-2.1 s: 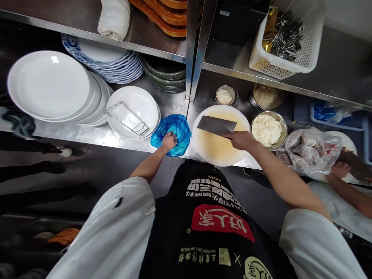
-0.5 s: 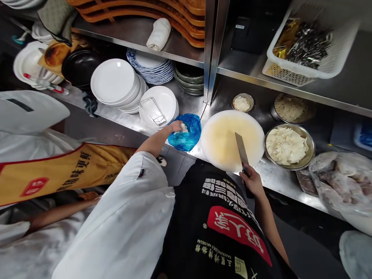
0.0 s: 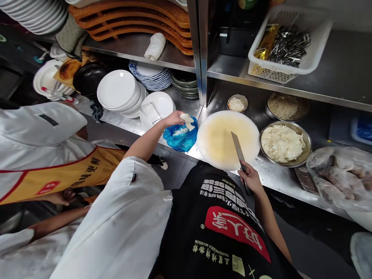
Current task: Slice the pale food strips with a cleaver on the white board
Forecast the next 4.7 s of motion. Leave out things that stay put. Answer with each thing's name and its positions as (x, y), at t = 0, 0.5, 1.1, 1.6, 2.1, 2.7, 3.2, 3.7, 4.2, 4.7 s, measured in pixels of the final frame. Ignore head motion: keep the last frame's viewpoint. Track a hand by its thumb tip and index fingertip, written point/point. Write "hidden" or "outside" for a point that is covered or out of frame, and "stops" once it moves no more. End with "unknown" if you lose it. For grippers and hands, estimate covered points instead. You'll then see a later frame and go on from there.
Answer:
steel cleaver: (238, 150) (247, 153) (245, 140) (238, 131) (250, 148) (257, 153) (256, 154) (257, 156) stops
long pale food strip: (188, 121) (226, 113) (225, 135) (224, 137) (225, 138) (247, 130) (240, 137) (258, 127) (256, 133) (239, 138)
left hand: (186, 122)/(186, 120) (228, 121)/(227, 117) (218, 148)/(216, 140) (215, 150)/(217, 145) (224, 146)/(224, 140) (245, 135)/(250, 129) (223, 146)/(224, 145) (263, 125)/(259, 125) (247, 134)/(246, 134) (218, 150)/(220, 150)
right hand: (238, 171)/(241, 161) (249, 174)/(246, 169) (256, 158)/(255, 154) (249, 143)/(249, 143) (260, 166)/(259, 164) (258, 172)/(256, 173) (259, 173)/(257, 174) (257, 175)/(255, 177) (257, 176)/(255, 179) (259, 177)/(257, 178)

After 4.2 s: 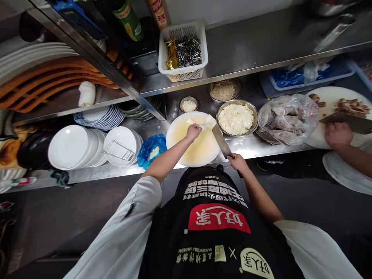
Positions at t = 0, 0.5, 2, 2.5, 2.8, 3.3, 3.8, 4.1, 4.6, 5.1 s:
steel cleaver: (221, 141) (222, 142) (197, 145) (199, 149) (198, 150) (205, 150) (220, 148) (219, 149) (220, 147) (202, 149)
long pale food strip: (206, 124) (201, 134) stops
left hand: (201, 129)/(200, 129) (190, 152)/(193, 151) (191, 154)/(193, 154) (191, 154)/(192, 154) (191, 154)/(192, 154) (191, 154)/(193, 153) (190, 152)/(191, 150) (187, 124)/(188, 122) (194, 149)/(196, 148) (192, 157)/(195, 155)
right hand: (228, 157)/(229, 160) (231, 157)/(231, 158) (205, 152)/(211, 151) (206, 154)/(212, 153) (206, 155)/(212, 155) (214, 157)/(220, 157) (227, 158)/(232, 161) (226, 159)/(230, 161) (227, 158)/(231, 161) (214, 153)/(219, 153)

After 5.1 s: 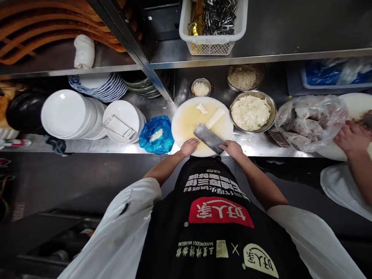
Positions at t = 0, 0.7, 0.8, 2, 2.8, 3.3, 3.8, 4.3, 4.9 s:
steel cleaver: (209, 139) (219, 130) (210, 137) (228, 124) (229, 133) (228, 135) (227, 136) (223, 124) (222, 130)
long pale food strip: (213, 121) (209, 125) (208, 125) (206, 132) (205, 127) (210, 102) (208, 125) (207, 129) (207, 130)
left hand: (196, 146)/(200, 143) (198, 139)/(199, 140) (195, 145)/(195, 147) (192, 149)/(193, 151) (195, 126)/(195, 127) (213, 89)/(213, 93) (202, 146)/(204, 146) (200, 151)/(203, 150) (200, 151)/(203, 151)
right hand: (221, 145)/(226, 146) (228, 140)/(232, 142) (222, 145)/(226, 147) (236, 133)/(240, 135) (236, 146)/(237, 149) (234, 149)/(233, 151) (234, 150)/(233, 150) (231, 137)/(231, 137) (231, 143)/(231, 144)

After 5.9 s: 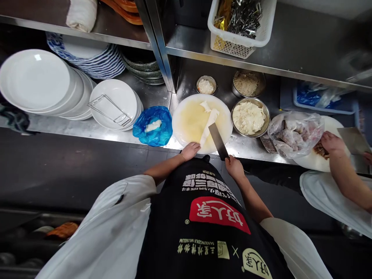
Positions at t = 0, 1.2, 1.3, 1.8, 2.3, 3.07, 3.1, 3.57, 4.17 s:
steel cleaver: (219, 142) (217, 152) (217, 143) (215, 135) (218, 129) (226, 123) (228, 124) (226, 141) (221, 135)
long pale food strip: (208, 129) (209, 128) (208, 128) (208, 127) (208, 127) (209, 124) (210, 123) (205, 131) (221, 125)
left hand: (198, 150)/(201, 149) (197, 152)/(201, 149) (197, 151)/(201, 149) (197, 151)/(201, 149) (202, 146)/(202, 145) (203, 134)/(200, 133) (204, 131)/(202, 131) (215, 122)/(216, 119) (227, 128)/(226, 121)
right hand: (225, 159)/(226, 160) (226, 168)/(228, 170) (225, 163)/(227, 164) (225, 153)/(226, 154) (230, 141)/(231, 142) (237, 136)/(238, 138) (238, 138)/(239, 141) (229, 154)/(232, 161) (220, 148)/(223, 153)

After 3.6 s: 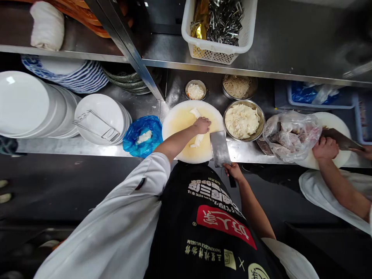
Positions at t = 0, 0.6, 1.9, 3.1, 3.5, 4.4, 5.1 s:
steel cleaver: (220, 149) (213, 144) hidden (204, 141) (214, 139) (212, 140) (209, 143)
long pale food strip: (198, 139) (214, 133) hidden hidden hidden hidden hidden
short pale food piece: (195, 112) (195, 112) (195, 138) (193, 141) (193, 139) stops
left hand: (208, 129)/(208, 126) (219, 136)/(218, 129) (194, 139)/(193, 140) (190, 146)/(193, 145) (192, 143)/(193, 140) (187, 141)/(187, 141) (188, 145)/(191, 145)
right hand: (224, 163)/(227, 170) (213, 159)/(217, 163) unknown

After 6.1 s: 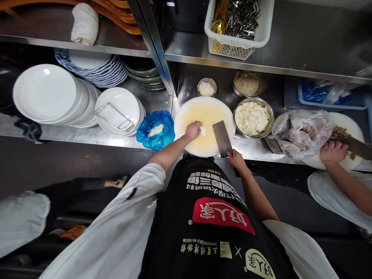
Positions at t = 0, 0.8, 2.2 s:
steel cleaver: (223, 139) (214, 143) (208, 138)
left hand: (199, 130)/(201, 126) (196, 139)/(199, 136) (189, 141)/(191, 141)
right hand: (228, 153)/(229, 155) (220, 160)/(221, 160) (214, 155)/(215, 156)

